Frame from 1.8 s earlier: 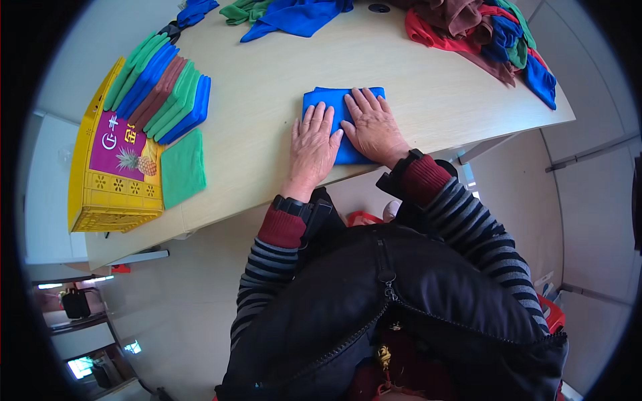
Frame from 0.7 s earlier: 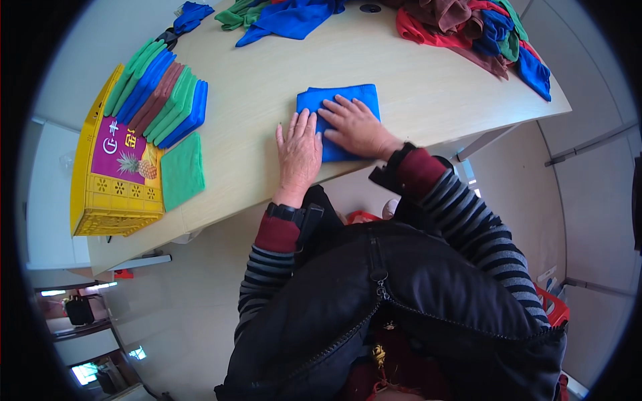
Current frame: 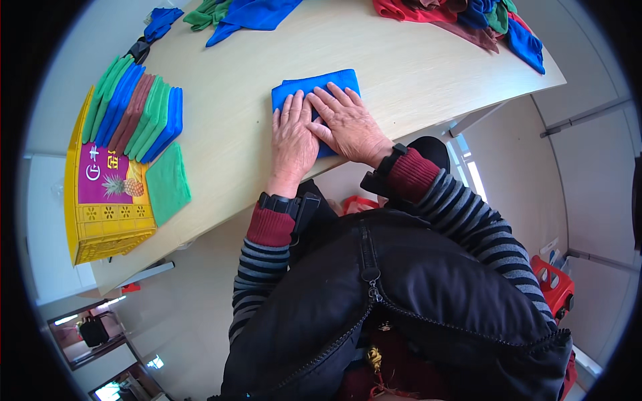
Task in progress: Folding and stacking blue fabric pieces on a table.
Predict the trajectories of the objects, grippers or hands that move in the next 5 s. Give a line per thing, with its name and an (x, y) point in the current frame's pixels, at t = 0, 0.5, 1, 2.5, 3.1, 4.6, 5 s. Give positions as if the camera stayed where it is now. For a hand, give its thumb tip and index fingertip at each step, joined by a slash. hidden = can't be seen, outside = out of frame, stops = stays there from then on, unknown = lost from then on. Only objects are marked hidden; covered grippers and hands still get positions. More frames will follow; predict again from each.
folded blue cloth: (318, 114) (318, 114) (318, 114) (299, 121) stops
left hand: (319, 118)/(308, 96) (306, 122)/(291, 99) (314, 147)/(302, 119) (284, 135)/(265, 117) (309, 120)/(287, 101) (294, 136)/(271, 117) (293, 134)/(272, 115)
right hand: (308, 127)/(312, 93) (322, 127)/(323, 95) (350, 101)/(353, 72) (297, 117)/(301, 85) (315, 104)/(318, 77) (314, 97)/(318, 72) (298, 118)/(295, 90)

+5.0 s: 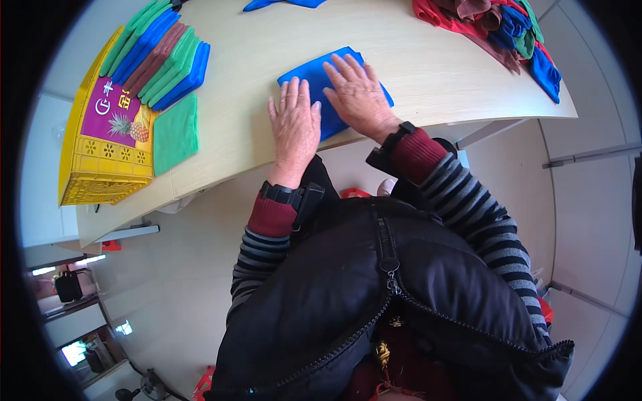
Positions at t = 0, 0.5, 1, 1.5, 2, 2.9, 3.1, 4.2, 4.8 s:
left hand: (317, 104)/(301, 83) (326, 115)/(313, 90) (323, 116)/(309, 93) (340, 116)/(327, 90) unknown
right hand: (326, 90)/(328, 64) (342, 92)/(343, 68) (373, 88)/(379, 63) (328, 102)/(326, 77) (353, 93)/(355, 69) (331, 85)/(335, 61) (332, 84)/(336, 60) (337, 84)/(340, 61) (357, 118)/(359, 90)

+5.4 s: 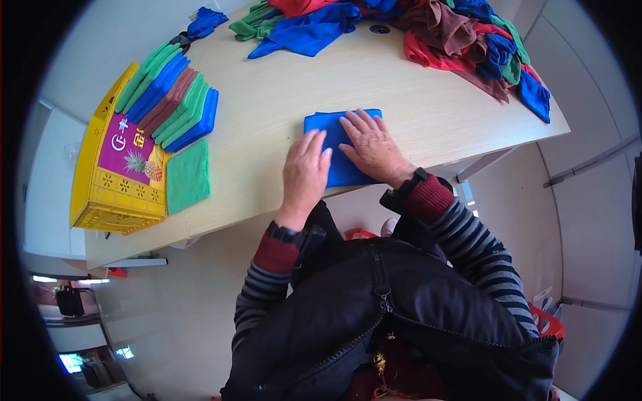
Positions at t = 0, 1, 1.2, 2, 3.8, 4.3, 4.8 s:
folded blue cloth: (345, 147) (346, 149) (346, 149) (346, 149) (179, 171) stops
left hand: (325, 150)/(319, 131) (339, 143)/(325, 119) (331, 144)/(316, 122) (340, 142)/(330, 120) (160, 187)/(164, 179) (160, 188)/(164, 179) (161, 191)/(165, 184)
right hand: (344, 145)/(344, 119) (352, 139)/(361, 114) unknown

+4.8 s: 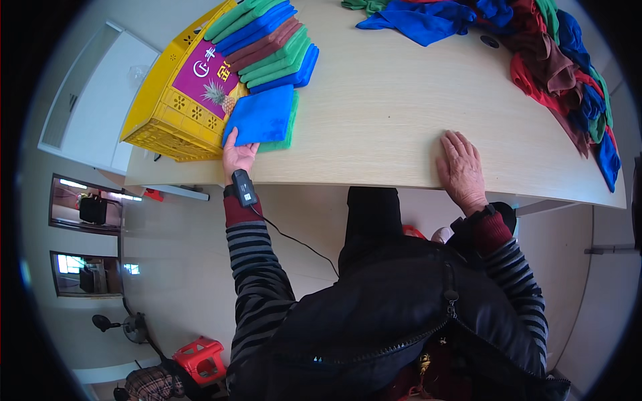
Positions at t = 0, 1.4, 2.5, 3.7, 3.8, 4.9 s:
folded blue cloth: (259, 116) (272, 114) stops
blue cloth: (421, 21) (428, 18) (448, 87) (390, 99) (392, 98) (421, 138)
left hand: (235, 127)/(240, 123) (422, 48)/(421, 47) (430, 180)/(428, 175) (152, 72)/(165, 59) (151, 72)/(164, 59) (321, 33)/(324, 39)
right hand: (443, 159)/(447, 137) (483, 159)/(492, 140) (475, 159)/(484, 136) (537, 122)/(537, 119) (541, 122)/(541, 119) (509, 80)/(503, 80)

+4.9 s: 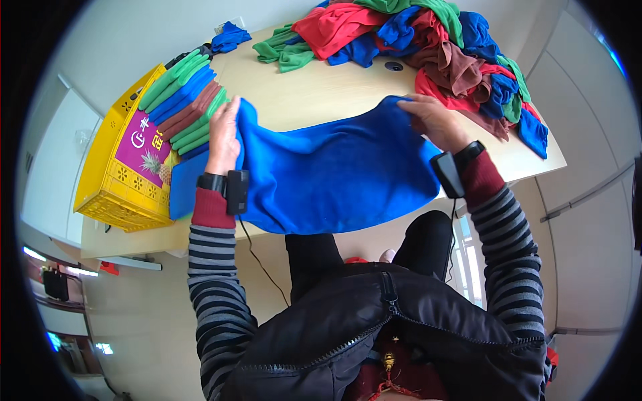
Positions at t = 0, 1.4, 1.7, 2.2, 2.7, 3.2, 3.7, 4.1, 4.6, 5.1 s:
blue cloth: (331, 175) (333, 178) (343, 181) (336, 178) (374, 84) (364, 98) (374, 52) (370, 138) (354, 146) (340, 155)
left hand: (237, 96)/(241, 101) (347, 178)/(346, 173) (330, 134)/(325, 136) (312, 105)/(309, 105) (259, 13)/(260, 20) (244, 20)/(240, 30) (262, 18)/(265, 19) (316, 175)/(316, 164) (321, 210)/(328, 203) (281, 213)/(288, 205)
right hand: (405, 100)/(401, 102) (348, 166)/(344, 175) (358, 176)/(354, 181) (402, 177)/(399, 178) (487, 68)/(486, 66) (488, 41)/(484, 39) (477, 47)/(475, 43) (384, 200)/(382, 195) (379, 197)/(374, 188) (417, 178)/(410, 172)

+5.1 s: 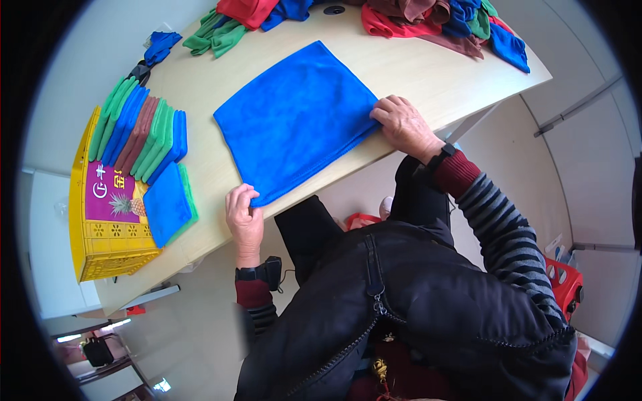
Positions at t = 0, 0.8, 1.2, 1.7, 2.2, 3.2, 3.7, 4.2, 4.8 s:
left hand: (252, 206)/(254, 195) (250, 188)/(255, 183) (283, 141)/(282, 126) (340, 80)/(336, 61) (319, 79)/(312, 58) (251, 117)/(240, 101) (266, 135)/(254, 115) (258, 123)/(246, 107) (308, 90)/(298, 69)
right hand: (385, 121)/(375, 116) (363, 130)/(356, 121) (350, 155)/(344, 135) (342, 154)/(339, 126) (345, 153)/(340, 126) (349, 150)/(342, 124) stops

